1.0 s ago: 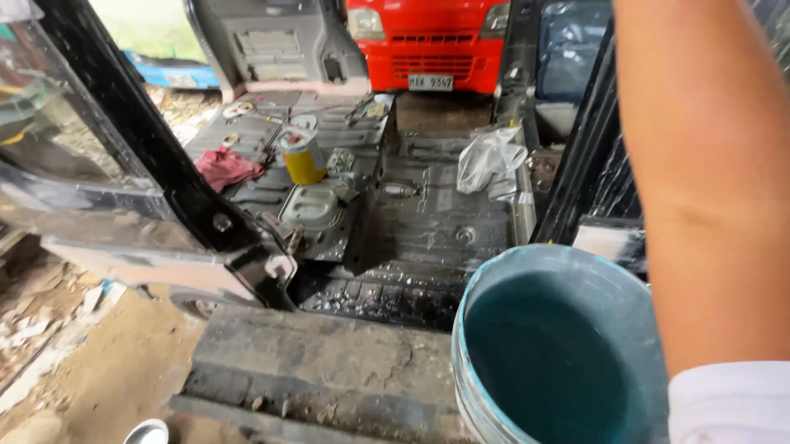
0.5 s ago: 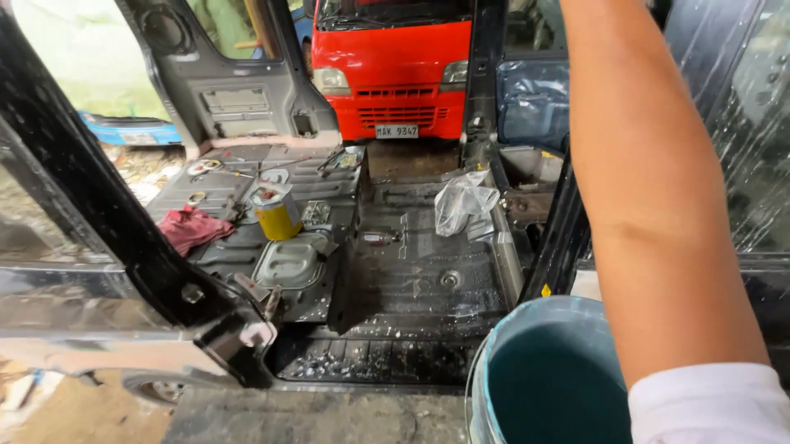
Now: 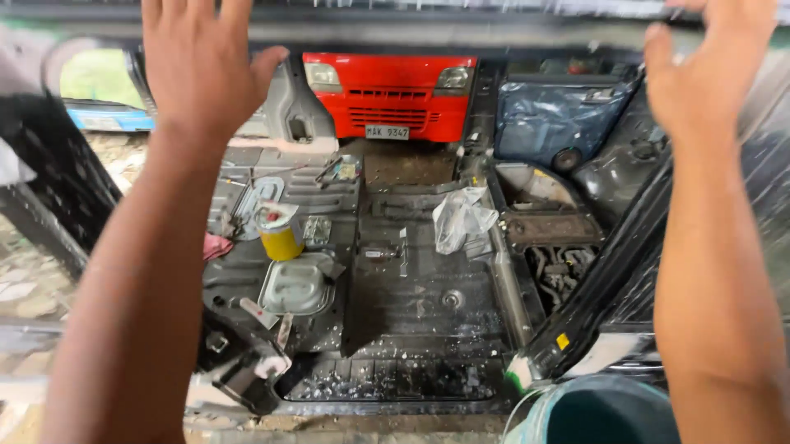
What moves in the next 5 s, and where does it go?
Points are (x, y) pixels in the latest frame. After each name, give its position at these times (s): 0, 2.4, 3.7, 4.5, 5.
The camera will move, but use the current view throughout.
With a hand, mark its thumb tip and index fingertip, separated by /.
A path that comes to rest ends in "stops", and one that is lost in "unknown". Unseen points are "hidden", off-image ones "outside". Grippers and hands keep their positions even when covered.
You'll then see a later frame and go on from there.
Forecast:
right hand: (652, 29)/outside outside outside outside outside

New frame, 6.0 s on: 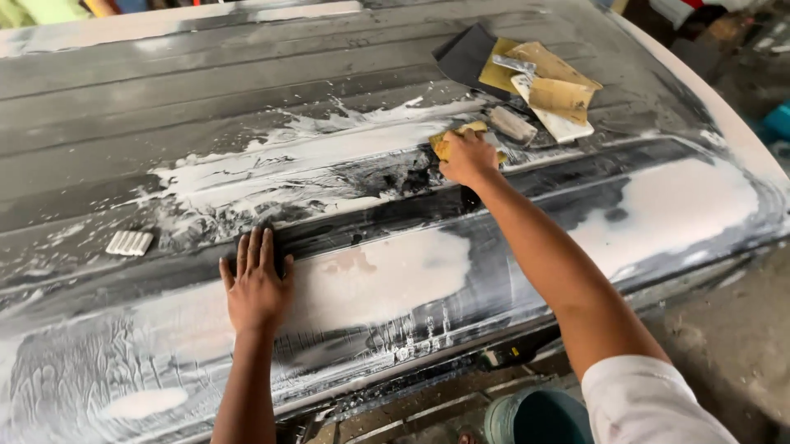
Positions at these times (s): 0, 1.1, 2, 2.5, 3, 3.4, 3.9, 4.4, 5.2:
yellow sponge: (447, 144) (598, 97) (416, 175) (491, 195) (505, 200) stops
white block in olive sandpaper: (484, 143) (564, 90) (573, 91) (573, 91) (573, 91) (573, 91) (560, 95) (543, 96) (527, 55)
gray sanding block: (512, 125) (512, 125) (512, 125) (512, 125) (507, 122) (551, 93) (551, 97) (537, 95) (527, 51)
stack of sandpaper sheets and scrapers: (525, 79) (525, 79) (525, 79) (525, 79) (525, 79) (525, 79) (525, 79) (527, 72) (516, 45)
right hand: (442, 162)/(449, 146) (570, 85)/(588, 88) (420, 182)/(413, 160) (496, 197)/(493, 174) (513, 128)/(516, 104) (561, 80)/(560, 94) (556, 85)/(579, 103) (547, 85)/(576, 90) (536, 39)/(562, 33)

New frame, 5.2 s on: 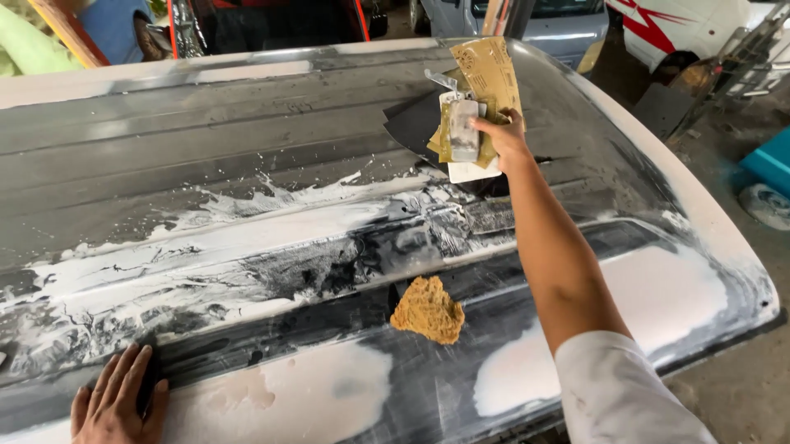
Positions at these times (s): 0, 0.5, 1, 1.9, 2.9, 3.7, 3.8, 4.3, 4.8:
folded black sandpaper pad: (136, 376) (130, 373) (132, 377) (125, 392) hidden hidden hidden hidden hidden
white block in olive sandpaper: (463, 136) (446, 142) (446, 142) (491, 224) outside outside outside outside (307, 429)
gray sanding block: (464, 130) (445, 137) (445, 137) (490, 219) outside outside outside outside (305, 430)
stack of sandpaper sheets and scrapers: (462, 116) (455, 128) (454, 135) (503, 208) (590, 434) outside outside outside (303, 411)
left hand: (164, 383)/(147, 346) (159, 381)/(142, 349) (162, 386)/(144, 354) (133, 382)/(133, 350) outside outside outside outside outside
right hand: (469, 123)/(500, 114) (501, 111)/(507, 131) (497, 138)/(504, 141) (558, 234)/(564, 234) outside outside outside outside/(389, 440) (333, 403)/(340, 393)

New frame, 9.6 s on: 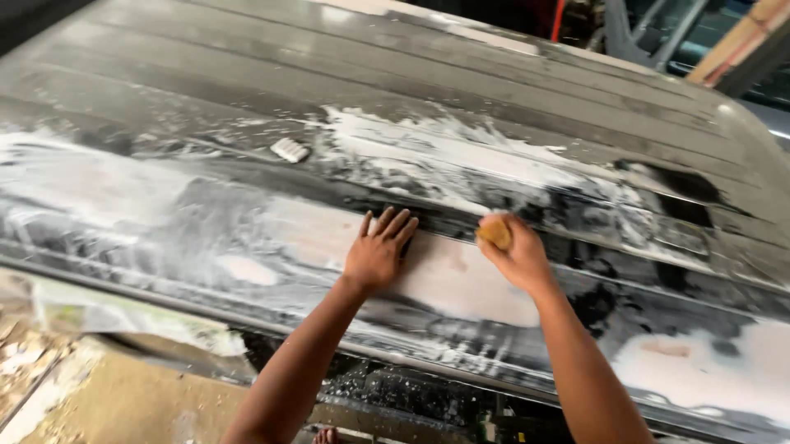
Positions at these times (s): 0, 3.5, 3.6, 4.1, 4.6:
yellow sponge: (495, 232) hidden hidden (450, 201) (458, 131)
folded black sandpaper pad: (400, 238) hidden hidden (369, 186) (367, 123)
right hand: (475, 242)/(486, 221) outside outside (443, 241)/(477, 202) (441, 131)/(451, 126)

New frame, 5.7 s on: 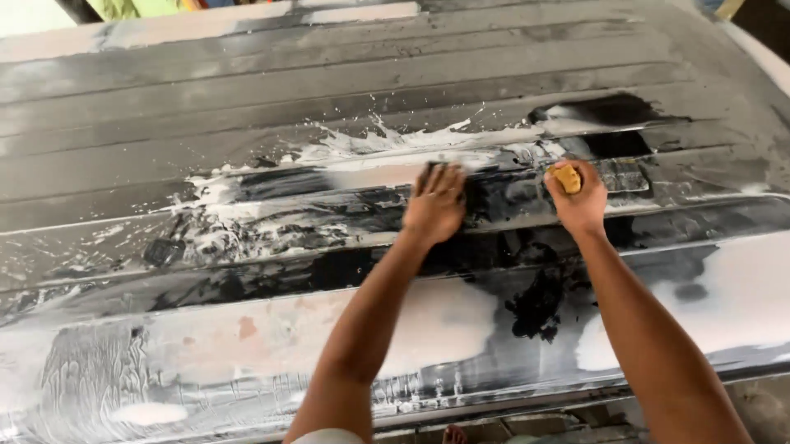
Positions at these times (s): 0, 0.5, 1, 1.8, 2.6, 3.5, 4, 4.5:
folded black sandpaper pad: (442, 180) (437, 183) (435, 177) (389, 198) (463, 195) (312, 197) (440, 180) (387, 183)
left hand: (432, 204)/(433, 173) (433, 208)/(453, 187) (428, 208)/(456, 184) (409, 224)/(422, 193) (465, 217)/(473, 194) (349, 215)/(340, 181) (451, 198)/(457, 173) (400, 220)/(389, 166)

